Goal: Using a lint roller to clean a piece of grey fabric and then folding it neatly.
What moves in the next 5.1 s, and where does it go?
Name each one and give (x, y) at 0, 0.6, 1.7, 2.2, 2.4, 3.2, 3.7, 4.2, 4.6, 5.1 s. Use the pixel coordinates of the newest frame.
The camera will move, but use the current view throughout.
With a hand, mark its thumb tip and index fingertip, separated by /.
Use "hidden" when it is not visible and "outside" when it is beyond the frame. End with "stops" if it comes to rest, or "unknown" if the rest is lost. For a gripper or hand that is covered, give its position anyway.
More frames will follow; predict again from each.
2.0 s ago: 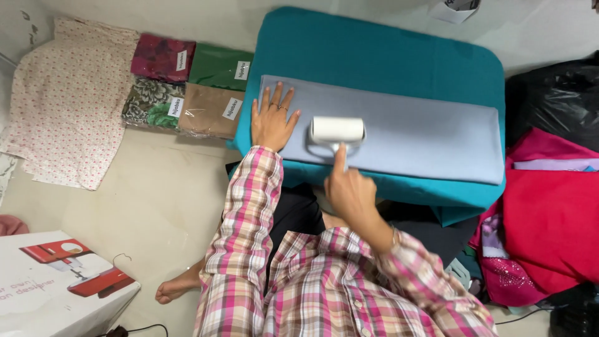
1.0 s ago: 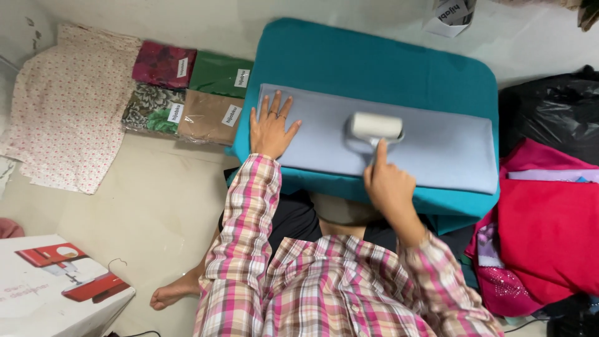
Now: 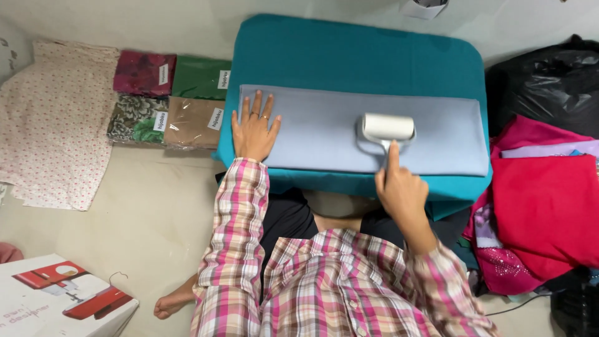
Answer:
white lint roller: (388, 132) (438, 111) (464, 158) (464, 133) (441, 159) (468, 134) (466, 171) (461, 112) (456, 163) (413, 132)
right hand: (382, 172)/(393, 144) (427, 146)/(441, 124) (458, 196)/(470, 174) (461, 169)/(473, 143) (441, 197)/(448, 173) (464, 169)/(473, 148) (462, 212)/(473, 189) (453, 143)/(462, 123) (458, 201)/(464, 179) (425, 167)/(426, 147)

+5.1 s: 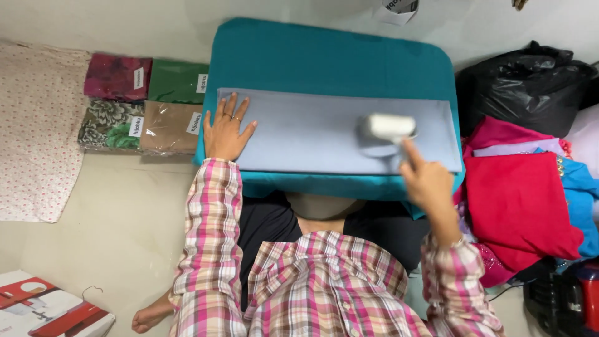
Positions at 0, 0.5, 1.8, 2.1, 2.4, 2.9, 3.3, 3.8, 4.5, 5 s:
white lint roller: (391, 130) (380, 143) (345, 120) (319, 157) (304, 97) (268, 106) (267, 157) (251, 123) (321, 135) (414, 111)
left hand: (256, 123)/(248, 100) (256, 122)/(247, 100) (250, 122)/(244, 102) (238, 113)/(240, 101) (227, 111)/(238, 99) (210, 115)/(224, 92) (199, 116)/(214, 90) (209, 120)/(212, 88) (252, 124)/(243, 102) (253, 124)/(242, 102)
right hand: (404, 163)/(405, 144) (383, 184)/(387, 156) (343, 155)/(347, 132) (320, 199)/(321, 170) (302, 134)/(306, 108) (270, 149)/(271, 119) (273, 204)/(270, 172) (258, 166)/(255, 136) (325, 179)/(325, 150) (409, 145)/(418, 124)

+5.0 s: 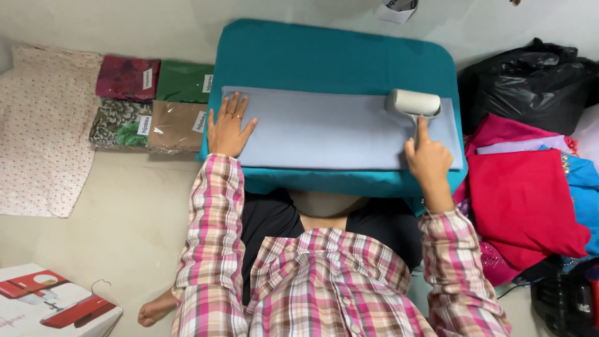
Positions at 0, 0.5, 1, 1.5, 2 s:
white lint roller: (416, 108) (441, 126) outside outside (578, 38)
left hand: (256, 120)/(246, 99) (255, 118)/(245, 98) (251, 107)/(244, 84) (236, 98)/(233, 93) (231, 96)/(230, 95)
right hand: (410, 140)/(419, 119) (435, 158)/(445, 138) outside (577, 49)/(588, 30) (441, 110)/(440, 109)

